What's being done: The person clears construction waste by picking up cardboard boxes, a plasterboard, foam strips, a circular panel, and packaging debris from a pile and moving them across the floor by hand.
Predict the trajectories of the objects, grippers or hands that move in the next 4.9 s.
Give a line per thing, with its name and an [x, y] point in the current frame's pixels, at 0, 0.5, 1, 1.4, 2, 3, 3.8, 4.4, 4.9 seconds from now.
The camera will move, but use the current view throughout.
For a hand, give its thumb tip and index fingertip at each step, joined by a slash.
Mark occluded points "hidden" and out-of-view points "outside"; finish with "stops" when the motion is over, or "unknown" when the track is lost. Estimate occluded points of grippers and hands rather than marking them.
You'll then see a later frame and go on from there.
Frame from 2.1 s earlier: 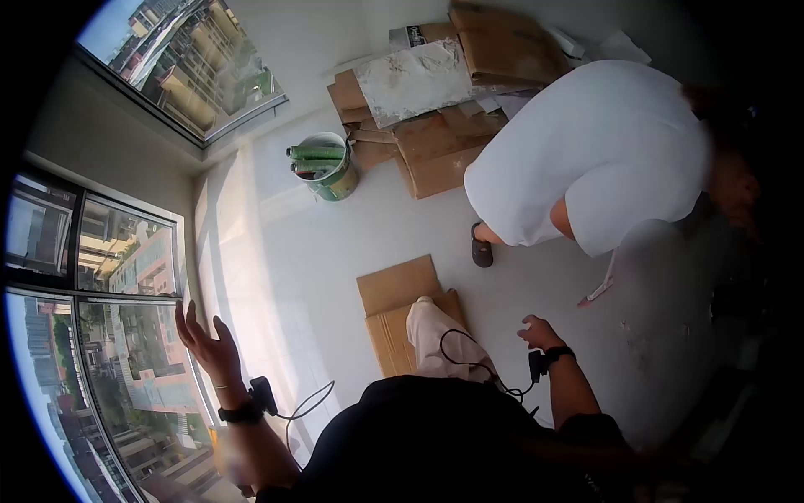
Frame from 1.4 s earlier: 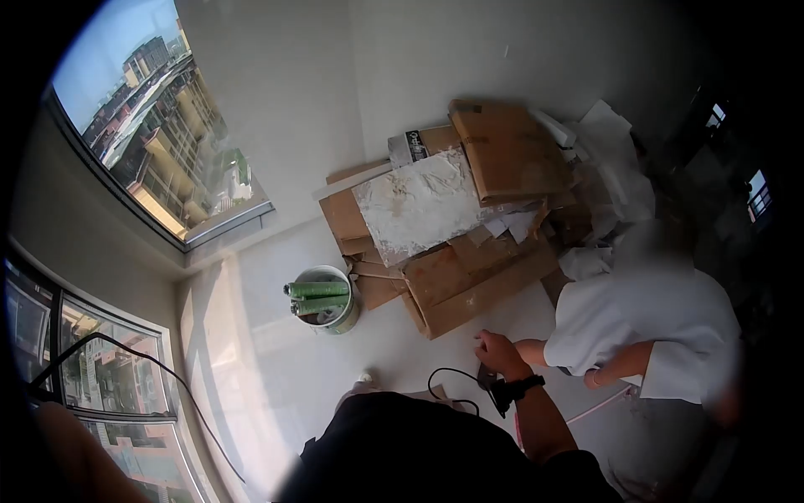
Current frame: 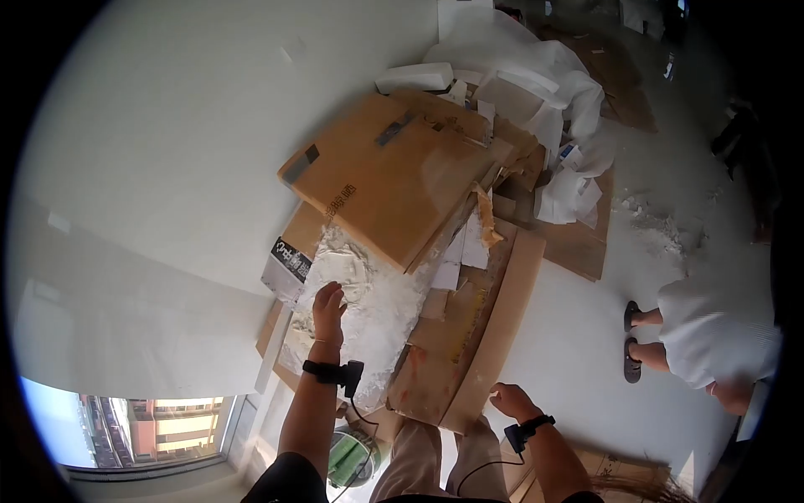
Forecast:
flattened brown box with blue stripe: [389, 174] [396, 185] [396, 195] [438, 267] [502, 346] outside [586, 470] stops
plaster-covered board: [362, 314] [362, 314] [362, 314] [362, 314] [362, 314] [362, 314] [362, 314] [362, 314] [365, 293]
left hand: [338, 291]/[336, 282] [381, 238]/[388, 240] [365, 251]/[369, 246] [372, 355]/[378, 338] [392, 454]/[393, 436] outside [491, 476]/[490, 463] [363, 412]/[361, 414] [334, 397]/[337, 394]
right hand: [494, 397]/[495, 393] [504, 429]/[507, 426] [485, 385]/[484, 380] [534, 366]/[513, 343] [540, 443]/[539, 432] outside outside/[522, 501] [509, 434]/[513, 432] [414, 338]/[416, 336]

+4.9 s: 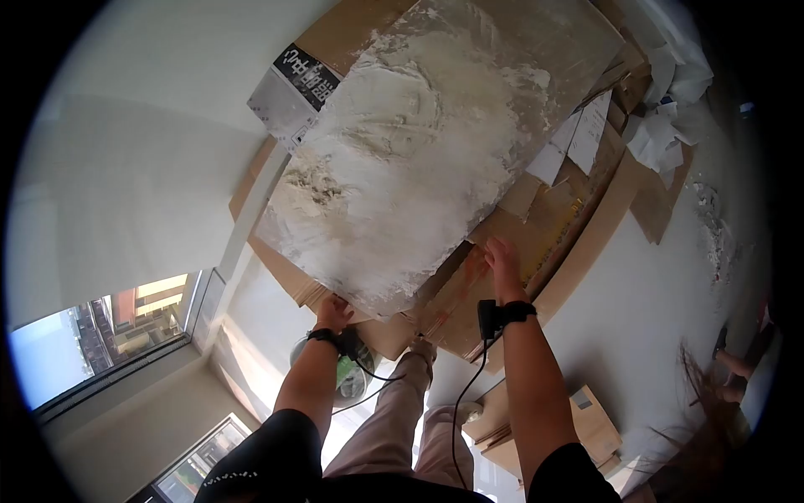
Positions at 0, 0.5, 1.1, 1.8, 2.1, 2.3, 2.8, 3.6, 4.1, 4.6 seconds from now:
plaster-covered board: [421, 151] [413, 158] [456, 146] [437, 188] [397, 134] [384, 136] [391, 153] [344, 78] stops
flattened brown box with black characters: [345, 28] [345, 28] [345, 28] [345, 28] [345, 28] [345, 28] [345, 28] [345, 28] outside outside
left hand: [336, 296]/[341, 291] [346, 296]/[350, 285] [278, 294]/[307, 288] [295, 144]/[308, 157] [308, 73]/[316, 87] [300, 94]/[302, 116] [300, 104]/[296, 121] [188, 38]/[187, 40] [173, 12]/[175, 13] outside
right hand: [493, 240]/[491, 236] [521, 167]/[508, 167] [524, 204]/[523, 183] [421, 250]/[435, 245] [397, 246]/[411, 235] [404, 239]/[412, 225] [389, 264]/[380, 273] outside outside outside

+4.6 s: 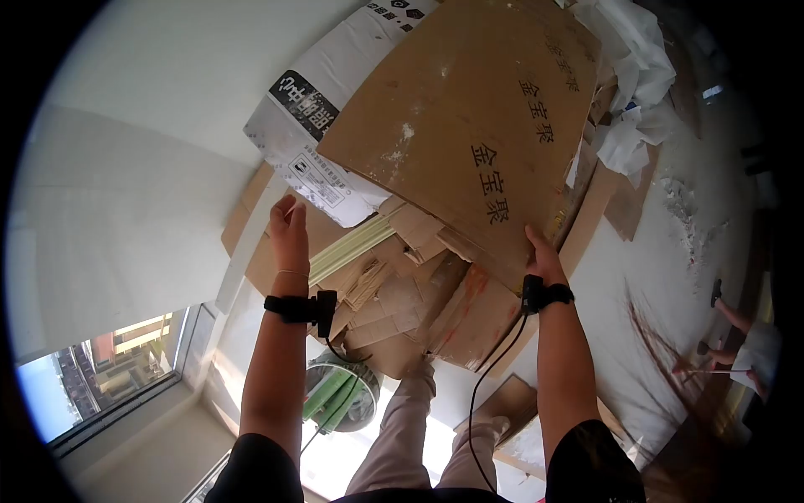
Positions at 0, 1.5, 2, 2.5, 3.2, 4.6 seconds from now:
flattened brown box with black characters: [477, 132] [574, 459] [560, 452] [540, 437] [556, 449] [556, 449]
flattened white printed box: [320, 119] [320, 119] [320, 119] [320, 119] [320, 119] [420, 131]
left hand: [302, 204]/[296, 198] [591, 449]/[589, 437] [533, 411]/[545, 394] [475, 388]/[480, 372] [431, 334]/[418, 320] [409, 277]/[411, 279]
right hand: [530, 226]/[523, 219] outside [520, 466]/[508, 467] [495, 458]/[485, 453] [563, 432]/[564, 429] [518, 242]/[512, 238]

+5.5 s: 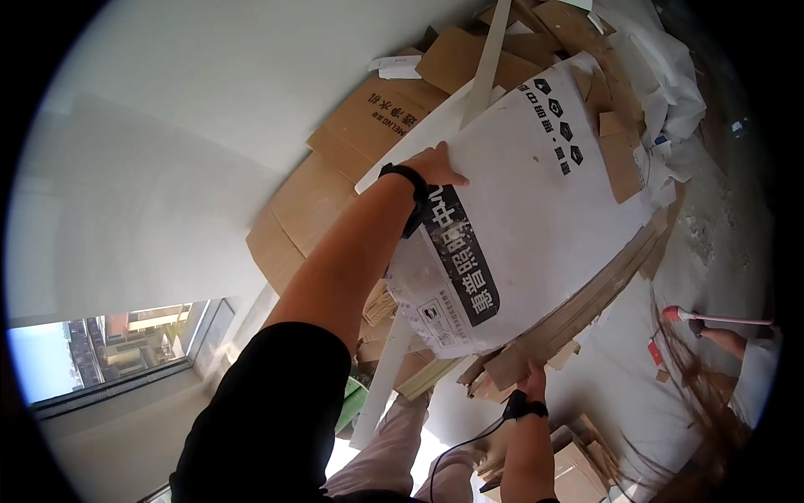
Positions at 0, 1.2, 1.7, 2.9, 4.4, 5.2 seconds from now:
flattened white printed box: [528, 220] [654, 286] [634, 218] [715, 267] [581, 256] [571, 258]
left hand: [472, 177]/[443, 156] [473, 187]/[448, 186] [450, 175]/[422, 161] [625, 303]/[636, 265] [517, 340]/[511, 339] [526, 365]/[529, 372]
right hand: [533, 356]/[531, 348] [607, 357]/[591, 352] [605, 307]/[601, 302] [617, 329]/[614, 311] [577, 323]/[574, 318] [571, 334]/[567, 330]

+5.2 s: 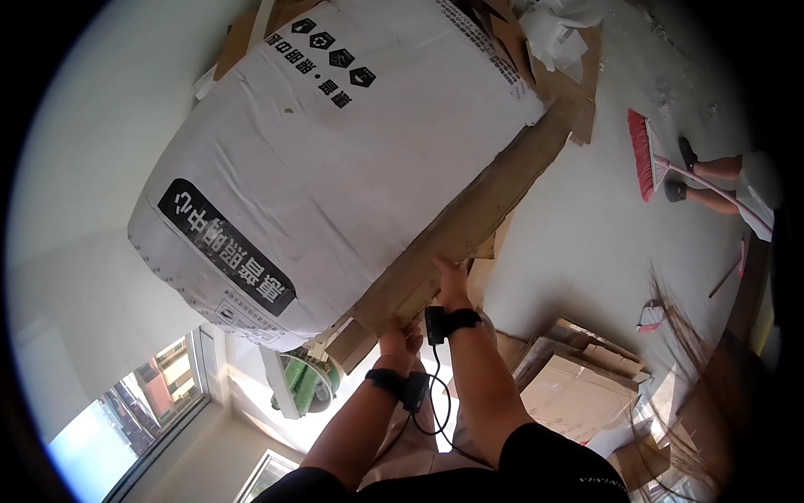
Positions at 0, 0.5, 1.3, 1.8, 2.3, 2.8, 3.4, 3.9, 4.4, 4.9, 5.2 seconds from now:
flattened white printed box: [345, 176] [323, 199] [550, 382] [535, 351] [550, 338] stops
long white strip: [279, 384] [279, 384] [279, 384] [279, 384] [279, 384] [279, 384] [127, 186] [120, 201] [123, 214] [361, 443] [516, 446]
left hand: [396, 314]/[407, 320] [197, 282]/[205, 284] [431, 345]/[437, 326] [485, 335]/[484, 330] [352, 326]/[329, 309] [200, 294]/[173, 276] [159, 277]/[149, 274] [171, 394]/[160, 385] [138, 375]/[125, 364] [159, 351]/[149, 335] [338, 381]/[341, 368]
right hand: [438, 254]/[438, 249] [414, 313]/[424, 297] [546, 460]/[552, 453] [519, 405]/[518, 405] [503, 433]/[502, 430] [484, 376]/[487, 379] [174, 222]/[179, 226] [117, 254]/[126, 256] [117, 284]/[124, 277] [309, 385]/[299, 369] [498, 417]/[491, 405]

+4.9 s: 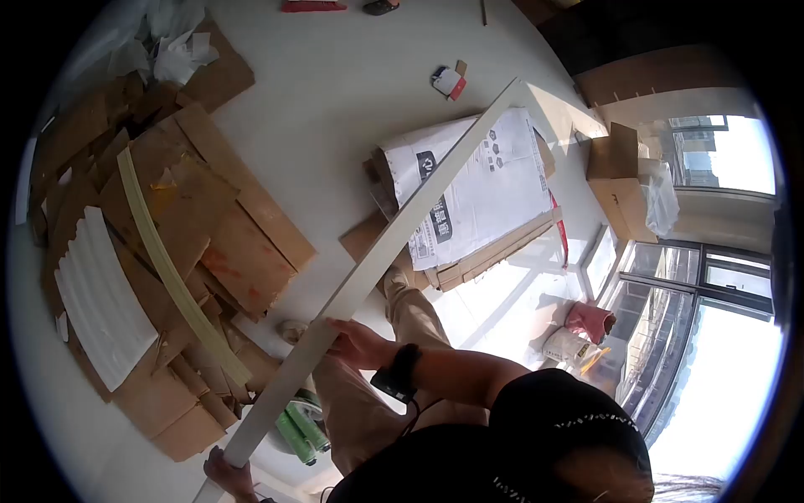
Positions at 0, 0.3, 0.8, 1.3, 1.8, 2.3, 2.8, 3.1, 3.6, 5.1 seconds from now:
long white strip: [371, 270] [523, 218] [503, 192] [453, 204] [397, 241] stops
white ribbed foam panel: [100, 302] [100, 302] [100, 302] [100, 302] [100, 302] [103, 310] [99, 299] [95, 299] [83, 310] [73, 197]
pale yellow grooved strip: [170, 277] [170, 277] [170, 277] [170, 277] [170, 277] [170, 277] [170, 277] [170, 277] [170, 277] [172, 296]
left hand: [241, 460]/[220, 450] [363, 333]/[352, 318] [405, 260]/[397, 244] [394, 267]/[388, 259] [249, 341]/[236, 330] [124, 345]/[142, 351] [140, 332]/[145, 333] [134, 337]/[147, 331] [131, 352]/[136, 346] [225, 398]/[224, 396]
right hand: [331, 321]/[317, 322] [480, 241]/[468, 242] [491, 201]/[486, 205] [471, 266]/[477, 269] [377, 246]/[379, 244] [210, 319]/[215, 315] [272, 303]/[278, 299] [268, 291]/[271, 292] [301, 311]/[304, 313] [192, 347]/[193, 341]

